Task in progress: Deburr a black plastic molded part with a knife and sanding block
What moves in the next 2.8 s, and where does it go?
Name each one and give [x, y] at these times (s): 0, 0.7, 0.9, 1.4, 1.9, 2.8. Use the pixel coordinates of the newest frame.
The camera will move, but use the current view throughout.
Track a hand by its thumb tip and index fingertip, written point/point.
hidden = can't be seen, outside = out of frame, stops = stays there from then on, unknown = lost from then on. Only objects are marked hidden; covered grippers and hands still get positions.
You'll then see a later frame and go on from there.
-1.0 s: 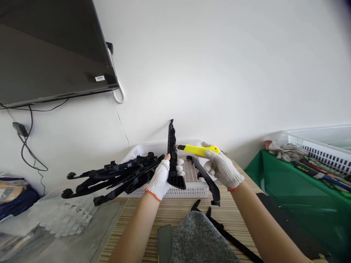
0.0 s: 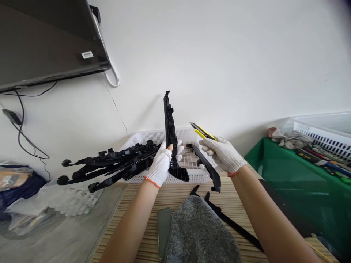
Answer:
yellow and black utility knife: [205, 134] [203, 132] [205, 132] [193, 151] [191, 146] [190, 152]
left hand: [176, 142]/[173, 141] [167, 137]/[179, 145] [172, 140]/[178, 137] [164, 139]/[176, 137] [169, 140]/[177, 137] [171, 142]/[172, 131]
right hand: [200, 141]/[201, 141] [198, 142]/[202, 142] [199, 141]/[203, 141] [197, 146]/[204, 155] [195, 148]/[198, 154] [195, 150]/[197, 155]

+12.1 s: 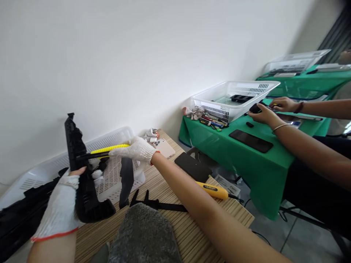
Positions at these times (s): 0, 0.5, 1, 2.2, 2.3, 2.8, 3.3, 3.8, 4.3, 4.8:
long black plastic molded part: [80, 167] [79, 162] [82, 172] hidden hidden [92, 199] [97, 199] stops
left hand: [90, 172]/[92, 164] [88, 170]/[92, 166] [82, 167]/[90, 165] unknown

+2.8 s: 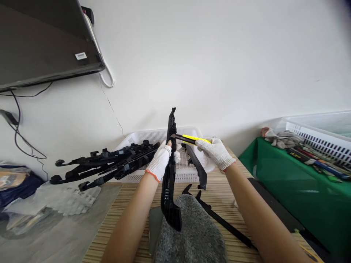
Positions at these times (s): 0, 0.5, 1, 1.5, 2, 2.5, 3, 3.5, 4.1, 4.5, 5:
left hand: [176, 138]/[174, 142] [174, 142]/[174, 140] [163, 138]/[173, 141] [164, 137]/[173, 142] [167, 136]/[175, 144] [167, 136]/[175, 142] [168, 139]/[176, 143] [167, 138]/[176, 142] [169, 139]/[175, 141] [165, 139]/[174, 142] [168, 140]/[174, 142]

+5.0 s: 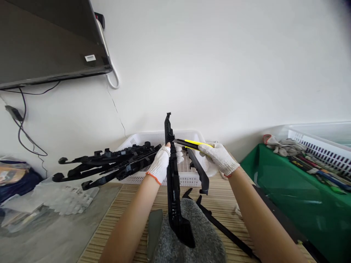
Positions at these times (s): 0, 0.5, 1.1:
long black plastic molded part: [173, 174] [171, 183] [174, 184]
left hand: [170, 143]/[176, 145] [175, 149]/[174, 145] [171, 143]/[177, 145]

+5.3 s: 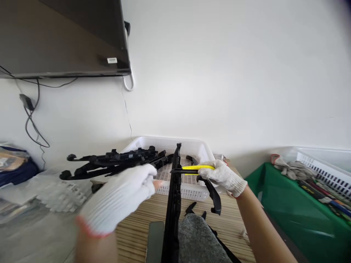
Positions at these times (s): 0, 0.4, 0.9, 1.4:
long black plastic molded part: [174, 201] [175, 199] [176, 192] [174, 190]
yellow and black utility knife: [193, 169] [193, 166] [203, 152] [201, 155]
left hand: [162, 184]/[155, 187] [182, 182]/[167, 184] [183, 163]/[184, 151] [177, 150]/[185, 156]
right hand: [196, 173]/[196, 173] [197, 169]/[201, 172] [208, 153]/[211, 164] [207, 155]/[210, 164]

